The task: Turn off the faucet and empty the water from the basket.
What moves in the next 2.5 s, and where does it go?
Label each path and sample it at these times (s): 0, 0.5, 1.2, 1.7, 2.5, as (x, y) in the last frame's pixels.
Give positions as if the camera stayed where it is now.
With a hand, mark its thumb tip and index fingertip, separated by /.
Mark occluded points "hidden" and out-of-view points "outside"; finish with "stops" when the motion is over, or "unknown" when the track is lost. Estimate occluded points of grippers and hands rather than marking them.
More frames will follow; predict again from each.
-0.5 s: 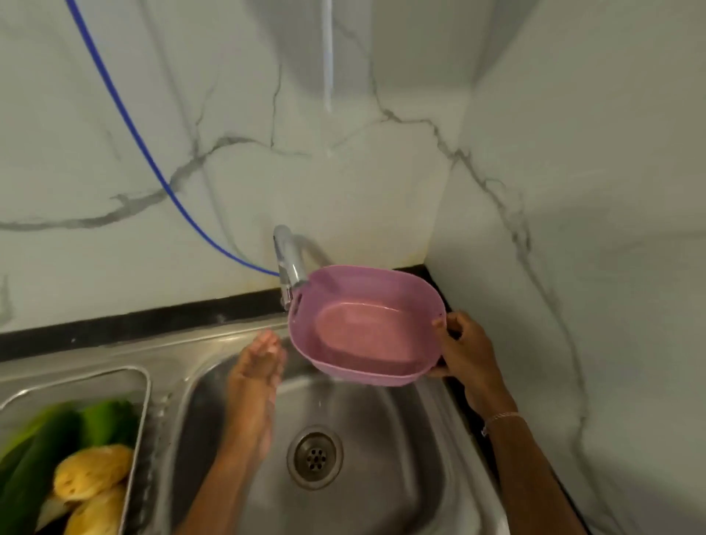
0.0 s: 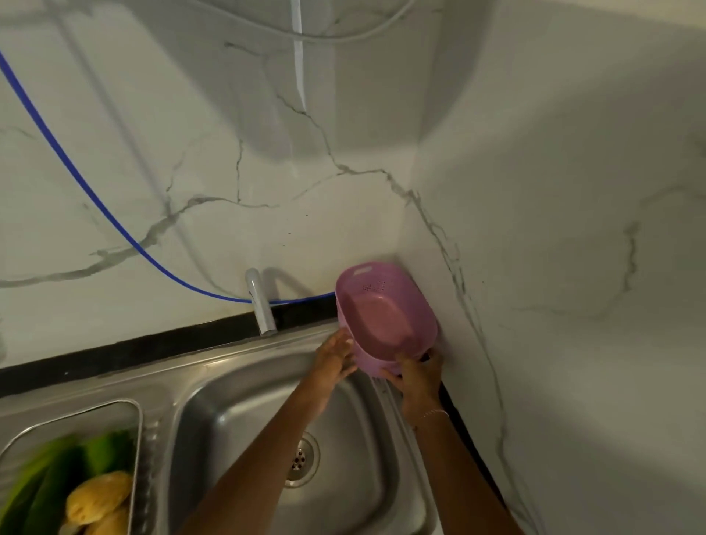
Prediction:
metal mesh basket of vegetables: (68, 485) (68, 485) (68, 485) (67, 523) (54, 511)
left hand: (354, 344)/(358, 331) (336, 351)/(333, 340) (23, 475)/(41, 466) outside outside
right hand: (388, 350)/(421, 341) (388, 362)/(401, 352) (175, 471)/(166, 471) (128, 529)/(126, 492) (109, 523)/(107, 490)

